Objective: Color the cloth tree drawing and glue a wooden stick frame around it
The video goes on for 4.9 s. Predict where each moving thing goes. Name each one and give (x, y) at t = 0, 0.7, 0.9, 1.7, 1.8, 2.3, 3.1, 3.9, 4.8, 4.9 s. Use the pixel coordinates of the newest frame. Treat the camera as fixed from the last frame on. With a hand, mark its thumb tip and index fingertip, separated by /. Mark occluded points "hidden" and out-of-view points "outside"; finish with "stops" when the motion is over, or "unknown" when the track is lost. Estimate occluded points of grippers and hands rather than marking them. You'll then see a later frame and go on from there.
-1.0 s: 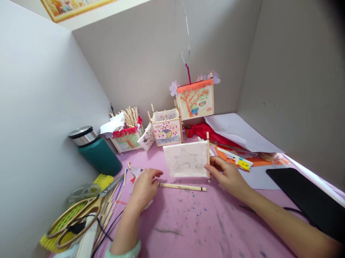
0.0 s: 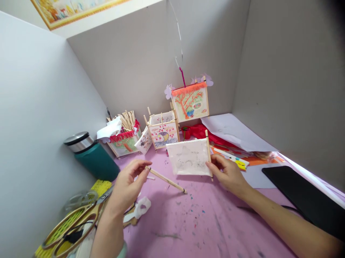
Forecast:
white cloth with green tree drawing: (189, 158) (187, 162) (188, 163) (190, 157) (190, 157) (174, 167) (163, 163) (174, 167) (176, 177) (177, 178)
wooden stick with black bands: (167, 180) (166, 168) (164, 167) (181, 196) (181, 196) (181, 196) (175, 202) (181, 197) stops
left hand: (149, 169)/(151, 165) (158, 155)/(155, 144) (156, 153)/(155, 147) (162, 181)/(165, 184) (161, 180)/(161, 180) (159, 164)/(162, 160) (151, 163)/(154, 160) (161, 168)/(164, 166) (163, 188)/(162, 192) (163, 189)/(162, 193)
right hand: (207, 162)/(209, 165) (205, 169)/(209, 173) (205, 168)/(208, 172) unknown

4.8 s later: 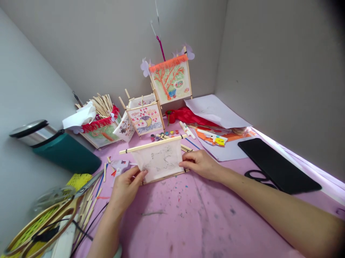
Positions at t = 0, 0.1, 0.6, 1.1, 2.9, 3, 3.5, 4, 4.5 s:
white cloth with green tree drawing: (160, 160) (160, 160) (160, 161) (160, 161) (162, 164) (162, 164) (162, 165) (162, 165) (165, 140)
wooden stick with black bands: (164, 178) (164, 178) (164, 178) (164, 178) (165, 178) (165, 177) (166, 176) (166, 176) (157, 163)
left hand: (146, 172)/(146, 176) (146, 173)/(146, 177) (147, 174)/(148, 175) (146, 173)/(148, 176) (155, 179)/(157, 170) (156, 179)/(158, 169) (156, 177)/(159, 168) (155, 179)/(157, 169) (146, 165)/(142, 157)

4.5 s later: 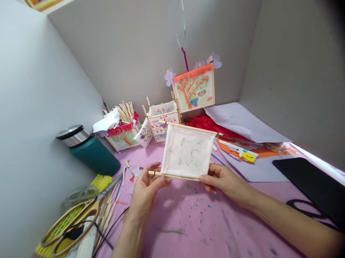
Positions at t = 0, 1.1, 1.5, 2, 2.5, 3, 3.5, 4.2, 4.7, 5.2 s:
white cloth with green tree drawing: (188, 151) (199, 213) (198, 219) (203, 219) (204, 218) (198, 214) (200, 211) (182, 162) (187, 162) (186, 163)
wooden stick with black bands: (179, 176) (173, 178) (171, 187) (171, 187) (173, 186) (172, 186) (174, 180) (158, 165) (163, 159) (162, 160)
right hand: (198, 177)/(196, 178) (200, 186)/(196, 179) (208, 188)/(201, 176) (207, 186)/(196, 175) (204, 187)/(194, 178) (205, 185)/(199, 172) (204, 185)/(198, 179) (216, 157)/(204, 159) (205, 166)/(210, 173) (205, 167)/(209, 174)

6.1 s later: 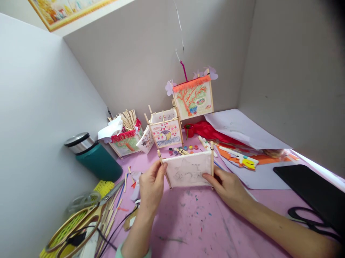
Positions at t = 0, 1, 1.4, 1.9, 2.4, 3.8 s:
left hand: (166, 165)/(167, 161) (171, 183)/(172, 185) (172, 182)/(171, 184) (164, 161)/(167, 162) (169, 173)/(170, 179) (175, 180)/(176, 183)
right hand: (205, 174)/(210, 181) (205, 177)/(204, 179) (205, 178)/(203, 178) (206, 178)/(205, 180) (206, 178)/(205, 180) (209, 165)/(211, 182)

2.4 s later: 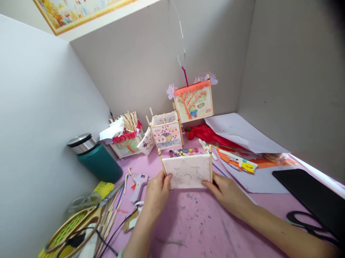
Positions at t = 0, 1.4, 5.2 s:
white cloth with green tree drawing: (187, 171) (192, 172) (179, 218)
wooden stick with black bands: (164, 168) (171, 175) (188, 179)
left hand: (169, 175)/(170, 181) (175, 182)/(176, 185) unknown
right hand: (205, 180)/(204, 183) (208, 168)/(210, 185) (198, 190)/(195, 195)

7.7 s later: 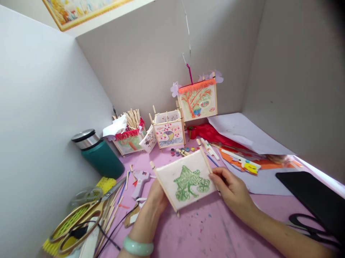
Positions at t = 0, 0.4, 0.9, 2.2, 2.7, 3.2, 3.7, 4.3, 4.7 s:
white cloth with green tree drawing: (187, 181) (188, 167) (188, 166) (188, 163) (190, 166) (191, 163) (190, 164) (189, 162) (186, 163)
left hand: (169, 167)/(177, 168) (174, 171)/(176, 167) (176, 183)/(176, 186) (174, 179)/(177, 177) (173, 183)/(176, 183) (175, 179)/(174, 170) (174, 181)/(170, 174) (169, 176)/(167, 173) (162, 173)/(163, 169)
right hand: (211, 175)/(211, 177) (211, 172)/(210, 172) (210, 174)/(208, 176) (211, 173)/(206, 172) (211, 174)/(209, 177) (211, 171)/(209, 161) (214, 169)/(208, 164) (210, 176)/(206, 165) (207, 182)/(203, 168)

